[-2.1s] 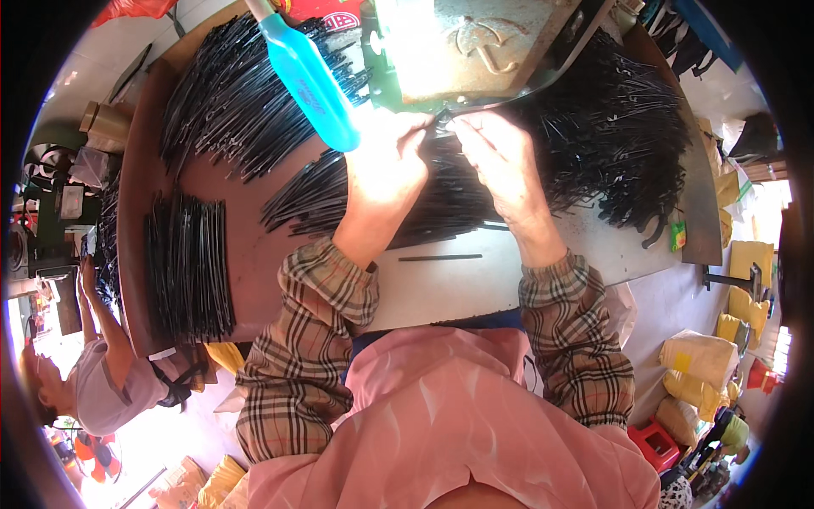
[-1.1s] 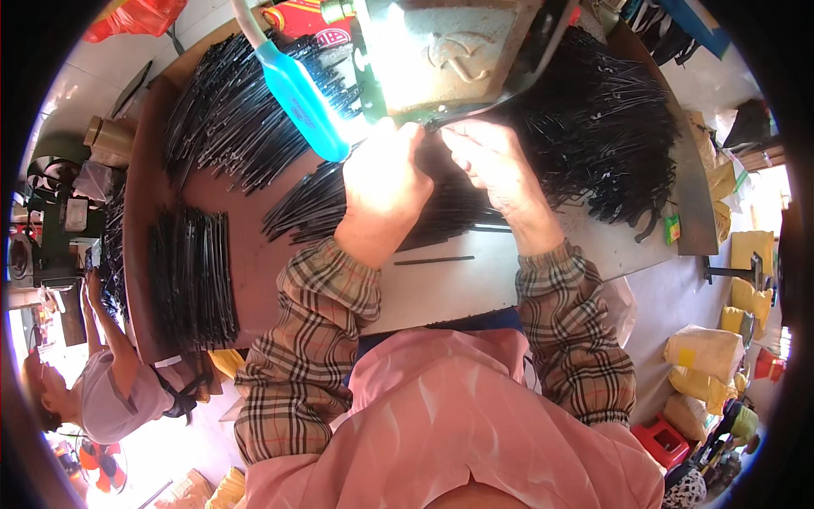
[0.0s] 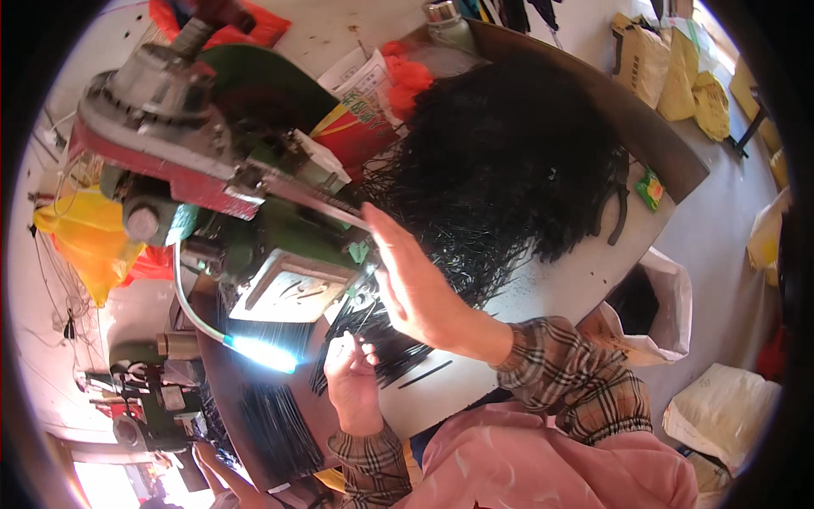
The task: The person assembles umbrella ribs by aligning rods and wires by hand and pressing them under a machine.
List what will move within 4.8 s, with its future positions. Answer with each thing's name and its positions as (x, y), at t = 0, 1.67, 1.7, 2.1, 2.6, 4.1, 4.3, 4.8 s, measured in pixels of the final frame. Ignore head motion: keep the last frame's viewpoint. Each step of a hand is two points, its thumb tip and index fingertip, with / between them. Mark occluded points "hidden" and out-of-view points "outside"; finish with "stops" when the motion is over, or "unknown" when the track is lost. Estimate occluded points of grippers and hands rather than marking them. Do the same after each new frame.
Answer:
short black metal rod with hinged link: (360, 323) (399, 320) (399, 322) (401, 314) (404, 313) (400, 294) stops
long black umbrella rib: hidden hidden hidden (355, 311) (361, 308) (359, 297) stops
left hand: (348, 344)/(346, 338) (336, 308)/(332, 299) (338, 309)/(333, 300) (362, 310)/(361, 299) (372, 309)/(372, 299) (364, 297)/(358, 286) stops
right hand: (387, 286)/(375, 215) (377, 312)/(378, 312) (376, 313)/(377, 313) (380, 310)/(379, 310) (382, 305)/(384, 306) (379, 284)/(377, 288) stops

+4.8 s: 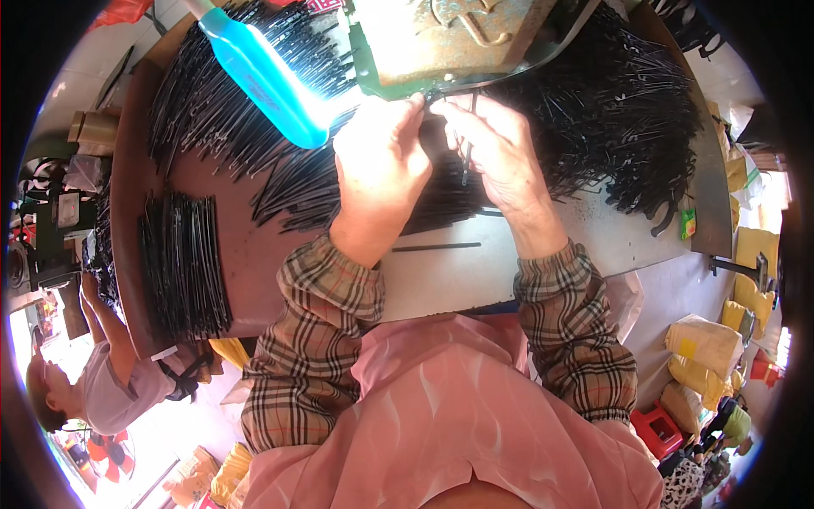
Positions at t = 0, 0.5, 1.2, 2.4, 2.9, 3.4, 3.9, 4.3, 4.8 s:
short black metal rod with hinged link: (469, 137) (477, 130) (470, 123) (486, 112) (494, 95) (495, 99) (503, 99) hidden hidden
long black umbrella rib: (413, 112) (422, 109) (422, 108) (413, 120) (419, 90) (417, 88) (421, 91) (393, 276) (408, 225)
left hand: (414, 116)/(422, 98) (413, 137)/(420, 98) (398, 133)/(416, 98) (398, 130)/(406, 121) (419, 89)/(419, 92) (420, 87)/(411, 94) (396, 94)/(399, 94) (341, 255)/(344, 247) (392, 206)/(410, 187)
right hand: (454, 111)/(437, 112) (456, 109)/(443, 116) (452, 113)/(445, 123) (478, 102)/(477, 103) (488, 84)/(486, 86) (489, 87)/(487, 89) (486, 91)/(487, 87) (555, 264)/(556, 233) (626, 170)/(628, 162)

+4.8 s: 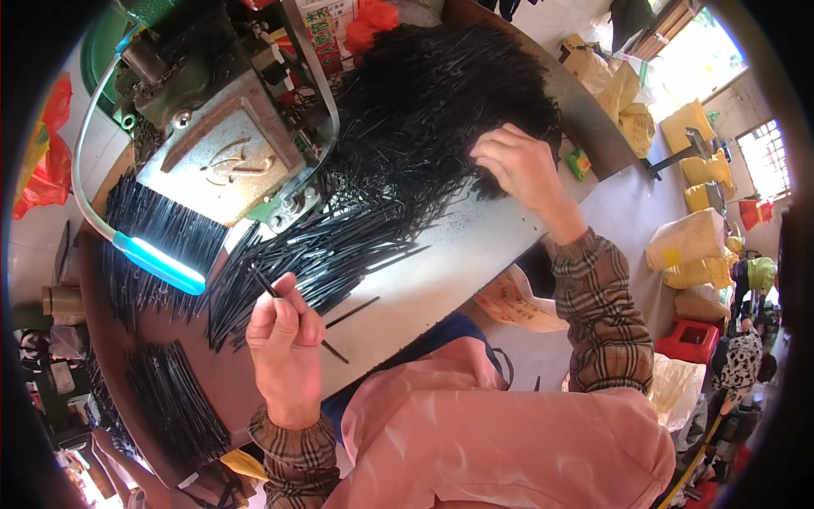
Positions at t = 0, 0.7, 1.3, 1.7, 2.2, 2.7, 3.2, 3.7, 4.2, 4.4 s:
long black umbrella rib: (298, 313) (289, 295) (284, 294) (287, 281) (289, 277) (281, 292) (271, 292) (277, 291) (278, 277) (279, 275)
thin black rib wire: hidden (348, 288) (317, 297) (321, 289) (330, 284) (333, 282) (318, 290) (307, 301) (300, 288) (300, 289)
left hand: (277, 305)/(290, 285) (302, 257)/(289, 233) (302, 251)/(294, 227) (306, 239)/(295, 216) (305, 226)/(294, 206) (307, 279)/(315, 273) (304, 283)/(307, 282) (309, 276)/(314, 276) (307, 261)/(314, 264) (309, 261)/(315, 262)
right hand: (481, 160)/(477, 153) (304, 224)/(306, 222) (299, 232)/(297, 234) (299, 220)/(301, 228) (300, 205)/(300, 216) (299, 202)/(302, 214) (299, 211)/(299, 217) (293, 224)/(296, 229) (293, 210)/(292, 216) (295, 208)/(292, 216)

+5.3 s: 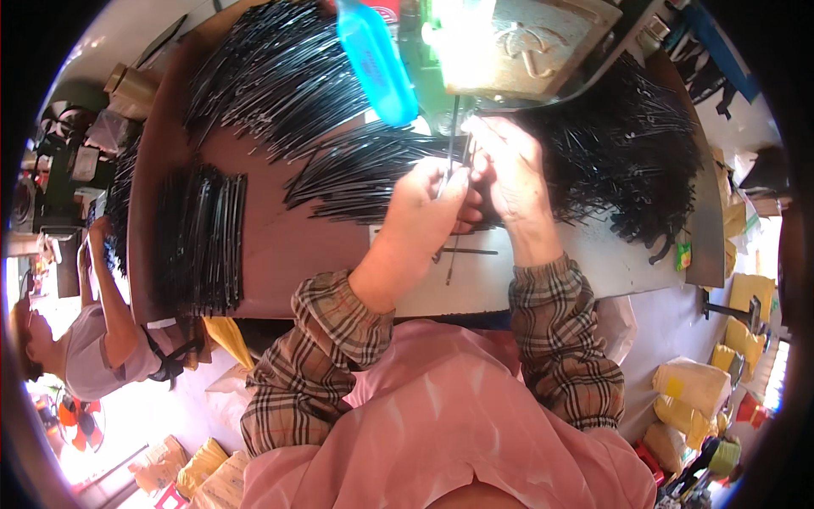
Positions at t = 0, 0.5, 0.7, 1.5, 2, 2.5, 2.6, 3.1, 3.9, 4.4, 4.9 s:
short black metal rod: (462, 251) (462, 251) (456, 246) (423, 228) (443, 174) (429, 164) (428, 163) (432, 163) (448, 124) (456, 119) (458, 122)
long black umbrella rib: (448, 176) (226, 240) (253, 238) hidden hidden hidden hidden hidden hidden hidden hidden
thin black rib wire: (460, 210) (235, 241) (259, 238) hidden hidden hidden hidden hidden hidden hidden hidden
small black metal link: hidden hidden hidden hidden (517, 179) (471, 154) (473, 153) (475, 153) (480, 124) stops
left hand: (467, 178)/(473, 180) (246, 235)/(236, 212) (413, 260)/(420, 242) (435, 231)/(435, 220) (453, 185)/(452, 175) (442, 172)/(444, 158) (442, 172)/(443, 158) (444, 171)/(446, 156) (446, 127)/(448, 111) (441, 131)/(455, 117) (432, 148)/(452, 121)
right hand: (477, 126)/(465, 134) (489, 238)/(494, 229) (478, 256)/(489, 251) (567, 141)/(571, 142) (523, 182)/(521, 180) (486, 164)/(483, 157) (488, 165)/(484, 159) (491, 166)/(487, 160) (489, 135)/(487, 129) stops

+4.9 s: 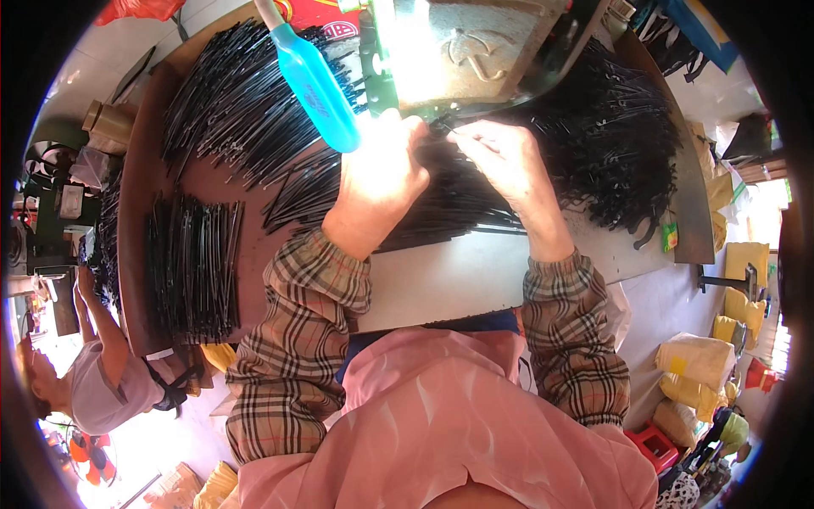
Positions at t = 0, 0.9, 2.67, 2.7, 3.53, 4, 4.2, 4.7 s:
short black metal rod: (424, 129) hidden (471, 177) (466, 172) (458, 177) (461, 164) stops
small black metal link: (449, 131) hidden (455, 170) (450, 167) (437, 166) (437, 152) stops
left hand: (402, 156)/(419, 128) (441, 190)/(441, 191) (386, 186)/(386, 183) (359, 169)/(358, 164) (352, 134)/(356, 126) (406, 155)/(406, 148) (404, 156)/(407, 155) (415, 154)/(417, 157)
right hand: (461, 139)/(457, 133) (467, 194)/(469, 188) (453, 172)/(447, 180) (453, 169)/(447, 177) (444, 169)/(441, 176) (446, 159)/(448, 170) stops

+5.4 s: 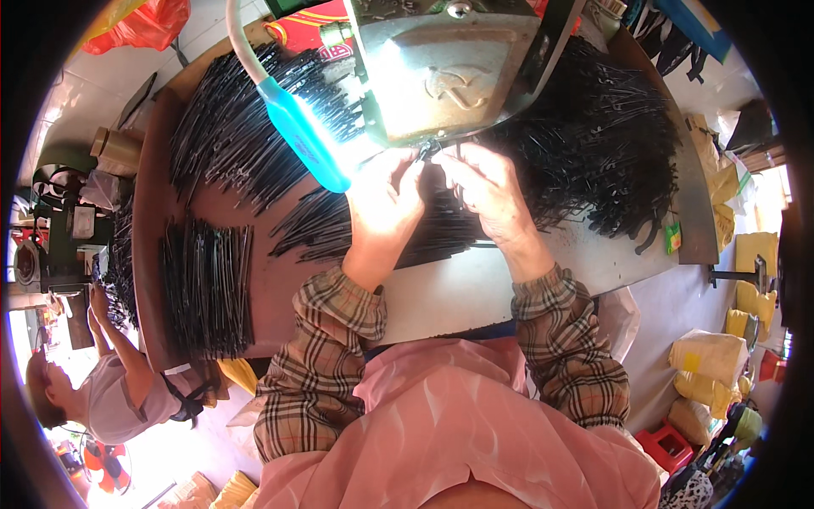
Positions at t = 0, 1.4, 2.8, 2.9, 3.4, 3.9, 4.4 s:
short black metal rod: (459, 172) (462, 172) (482, 146) stops
small black metal link: (434, 154) (444, 152) (438, 159) (440, 161) (442, 160) (450, 144) (445, 145)
long black umbrella rib: (412, 158) (427, 154) (420, 152) (421, 151) (422, 153) (423, 140) (420, 137)
left hand: (418, 163)/(415, 151) (415, 181)/(426, 151) (407, 159)/(411, 153) (406, 157)/(411, 149) (405, 162)/(410, 156) (416, 144)/(416, 145) (418, 135)/(413, 140)
right hand: (445, 161)/(441, 167) (453, 161)/(446, 169) (469, 135)/(472, 138) (471, 134)/(475, 137) (470, 134)/(475, 136) (474, 128)/(479, 131) (473, 128)/(478, 131)

